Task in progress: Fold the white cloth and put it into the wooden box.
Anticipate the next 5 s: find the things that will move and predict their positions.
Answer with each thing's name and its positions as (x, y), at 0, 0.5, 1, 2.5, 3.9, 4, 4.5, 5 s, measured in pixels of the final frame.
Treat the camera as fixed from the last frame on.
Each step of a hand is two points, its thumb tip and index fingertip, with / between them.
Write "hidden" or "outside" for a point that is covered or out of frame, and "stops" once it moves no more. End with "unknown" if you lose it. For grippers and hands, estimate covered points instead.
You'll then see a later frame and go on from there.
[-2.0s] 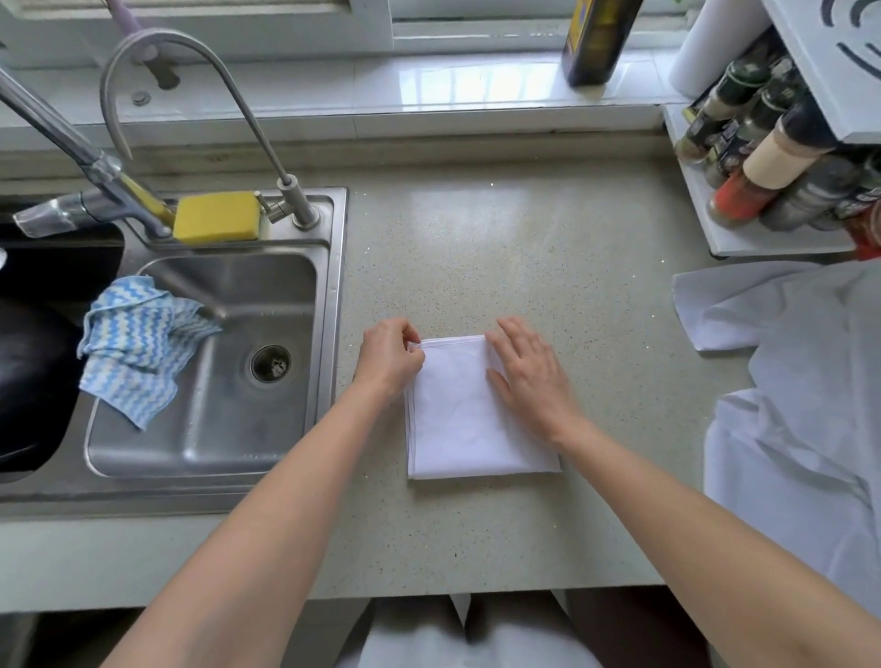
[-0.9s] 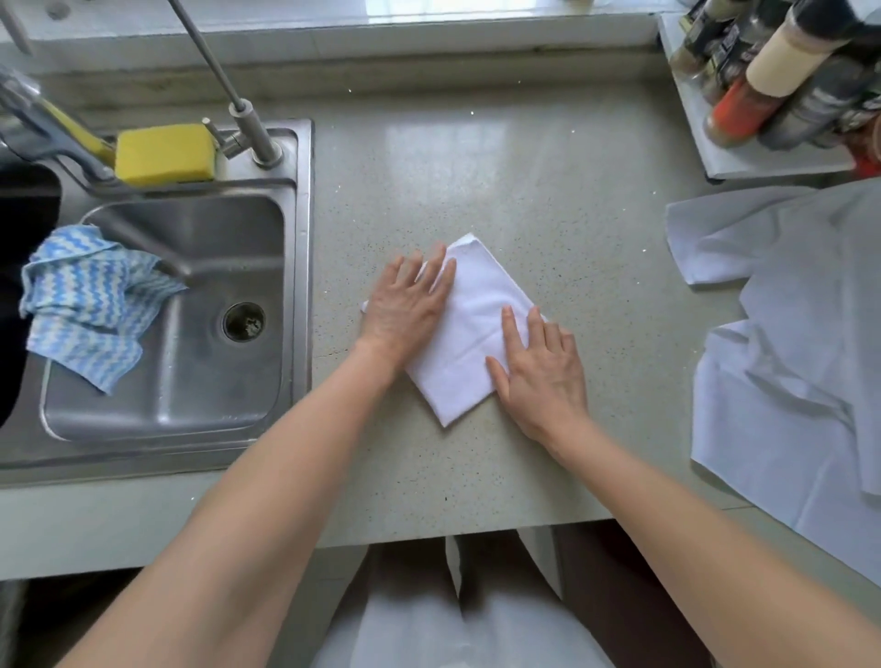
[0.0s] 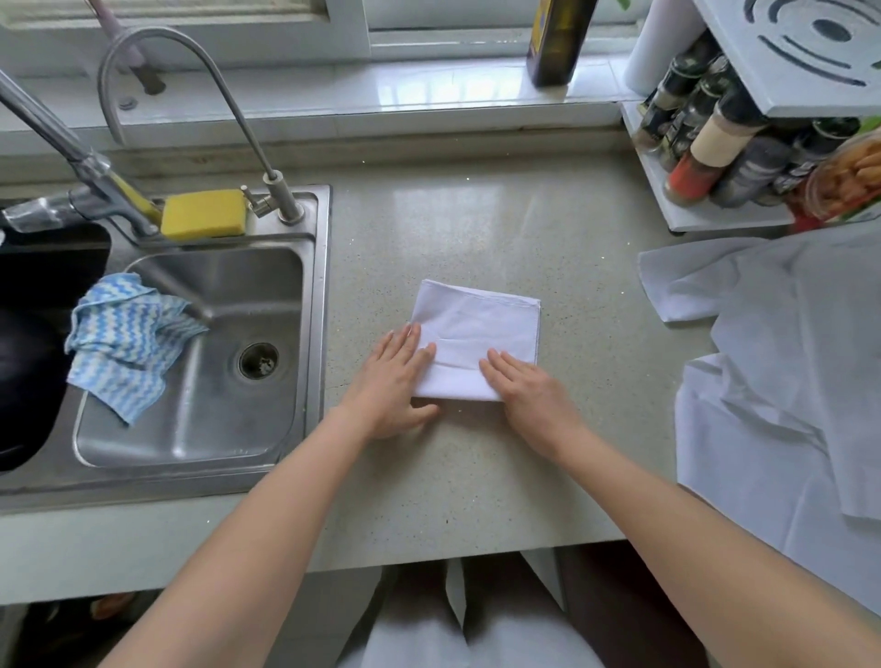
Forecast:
left hand: (439, 403)/(432, 336) (424, 347)/(422, 372) (407, 329)/(412, 332) (446, 337)/(437, 300) unknown
right hand: (509, 384)/(482, 351) (521, 365)/(537, 384) (544, 338)/(544, 336) (531, 360)/(540, 315) unknown

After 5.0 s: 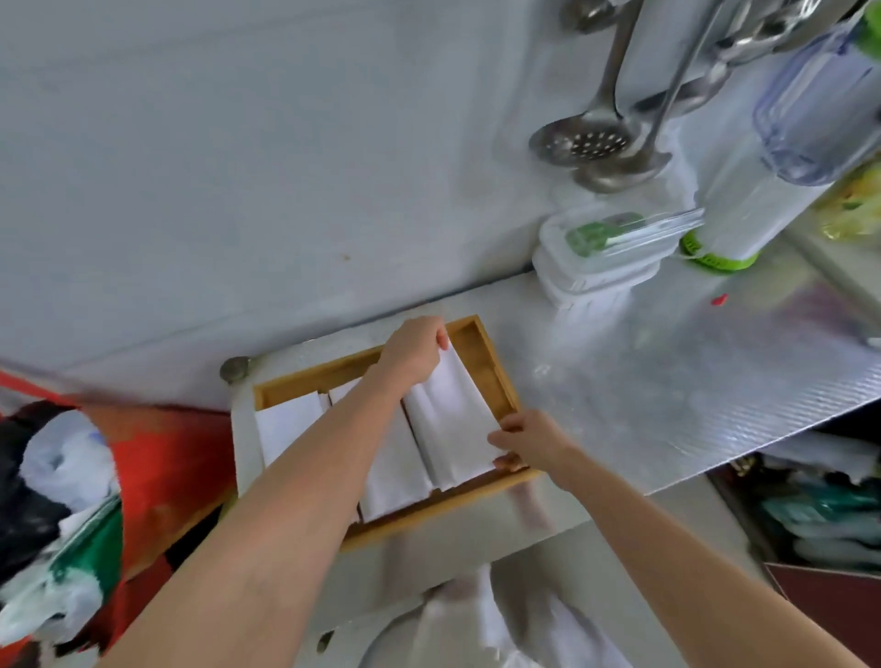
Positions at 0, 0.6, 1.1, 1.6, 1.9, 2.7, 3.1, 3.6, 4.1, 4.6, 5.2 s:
white cloth: (450, 417) (462, 434) hidden hidden hidden hidden hidden hidden hidden hidden hidden
left hand: (426, 341)/(442, 346) (495, 353)/(494, 341) outside outside unknown
right hand: (492, 438)/(495, 444) (537, 433)/(543, 432) outside unknown

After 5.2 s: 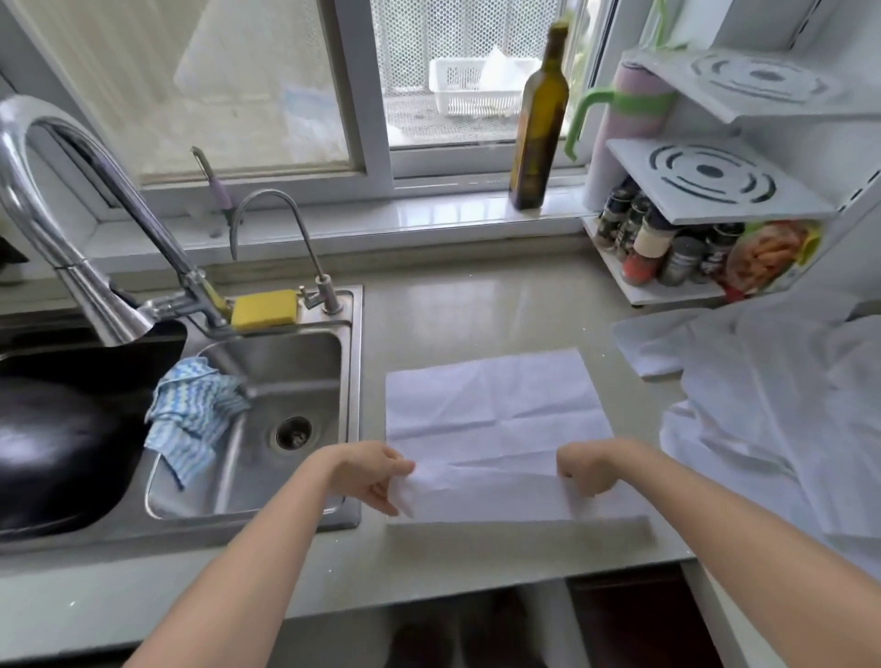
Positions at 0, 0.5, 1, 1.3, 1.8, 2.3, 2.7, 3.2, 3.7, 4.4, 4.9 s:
left hand: (415, 464)/(412, 479) (408, 397)/(402, 415) (403, 392)/(403, 408) (403, 387)/(400, 402) (400, 387)/(398, 396) (408, 388)/(397, 383) (466, 438)/(459, 403) (464, 439)/(459, 402) (490, 455)/(475, 417) (503, 496)/(498, 397) (498, 499)/(499, 398)
right hand: (586, 488)/(585, 483) (564, 409)/(551, 412) (528, 389)/(522, 393) (531, 387)/(521, 388) (526, 385)/(521, 386) (527, 384)/(522, 385) (526, 388)/(522, 381) (527, 450)/(535, 415) (549, 446)/(563, 412) (603, 441)/(619, 409) (596, 385)/(584, 385)

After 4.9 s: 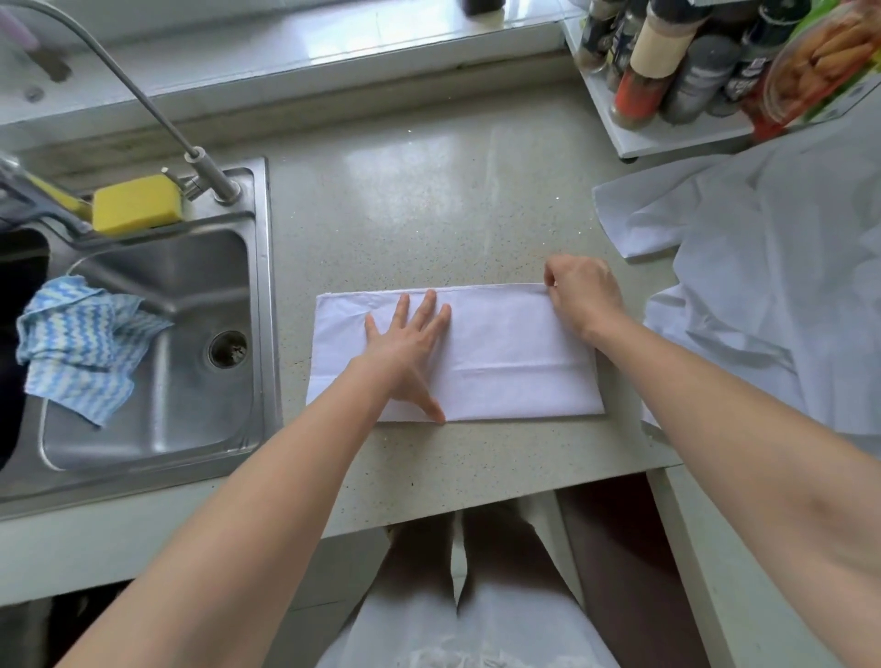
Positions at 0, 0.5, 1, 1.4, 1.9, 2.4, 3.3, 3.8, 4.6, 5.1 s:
white cloth: (454, 353) (457, 358) (439, 365) (435, 362) (403, 333) (393, 291) (409, 323) stops
left hand: (441, 421)/(445, 302) (398, 394)/(473, 297) (440, 432)/(460, 352) (434, 445)/(455, 343) (383, 333)/(411, 349) (356, 313)/(366, 331) (350, 324)/(353, 354) (331, 325)/(344, 261) (332, 321)/(340, 264) (356, 310)/(333, 274)
right hand: (567, 276)/(553, 276) (534, 331)/(533, 331) (496, 380)/(519, 379) (513, 475)/(486, 416) (472, 352)/(485, 354) (437, 244)/(441, 249) (457, 295)/(462, 305) (453, 290)/(461, 289) (456, 290)/(461, 291) (444, 306)/(440, 263)

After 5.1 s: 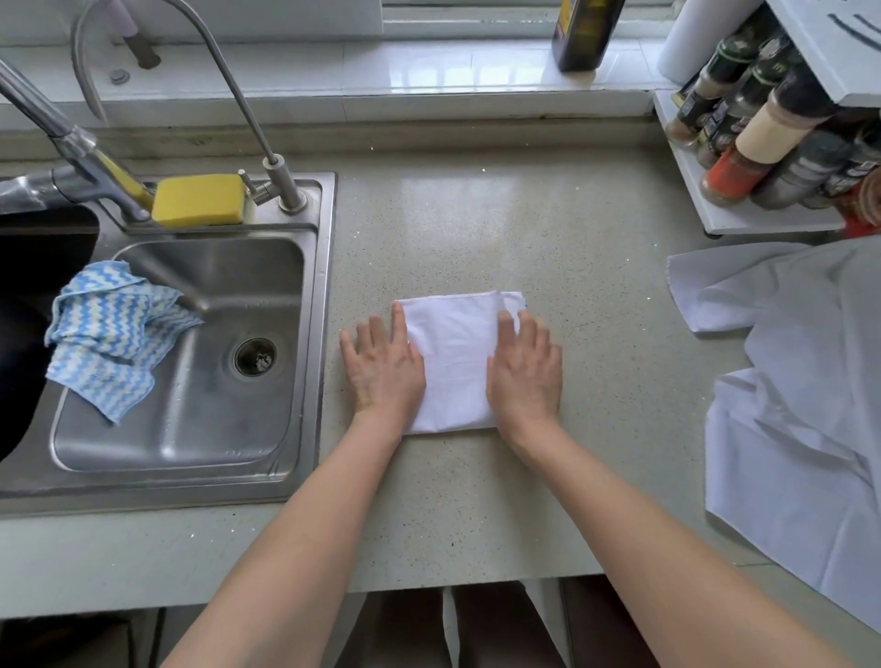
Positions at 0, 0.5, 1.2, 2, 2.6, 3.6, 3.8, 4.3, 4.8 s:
white cloth: (458, 362) (461, 359) (466, 361) (470, 415) (470, 410) (461, 409) (466, 411) (463, 409) (475, 423)
left hand: (410, 342)/(392, 300) (446, 370)/(430, 313) (462, 427)/(442, 342) (403, 409)/(405, 421) (401, 385)/(387, 395) (393, 374)/(388, 368) (443, 399)/(457, 351) (404, 385)/(414, 352) (401, 418)/(382, 406)
right hand: (505, 352)/(508, 308) (477, 386)/(489, 340) (498, 428)/(491, 360) (540, 412)/(541, 433) (537, 393)/(543, 419) (470, 412)/(480, 365) (469, 412)/(482, 365) (516, 413)/(519, 364) (541, 397)/(524, 391)

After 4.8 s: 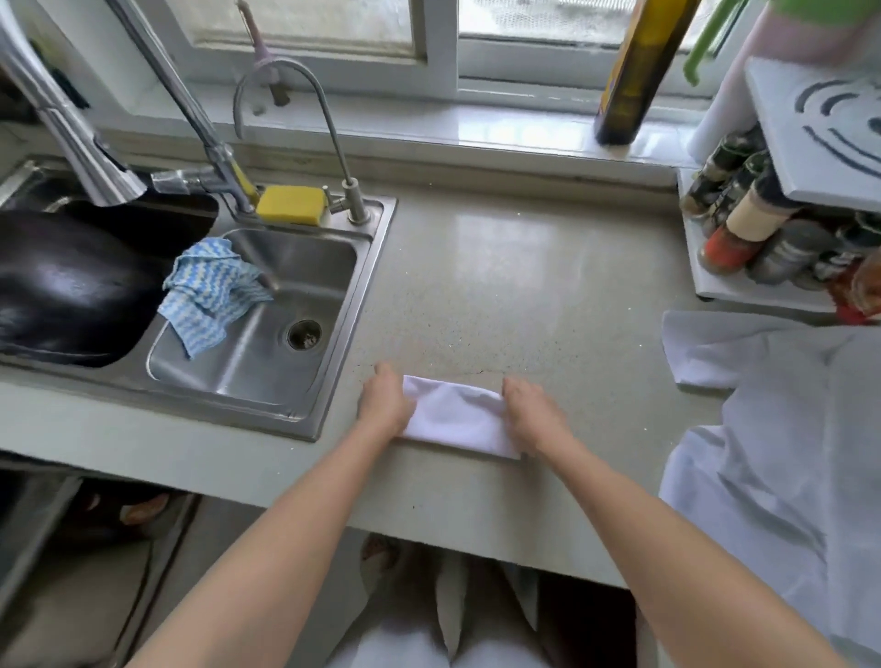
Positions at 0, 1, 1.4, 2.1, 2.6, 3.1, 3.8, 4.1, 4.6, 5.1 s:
white cloth: (458, 416) outside outside outside outside outside hidden hidden hidden hidden
left hand: (399, 396)/(388, 386) outside outside outside outside outside outside outside (465, 527)/(497, 511) (796, 563)/(819, 545)
right hand: (519, 407)/(508, 400) outside outside outside outside outside outside outside outside outside

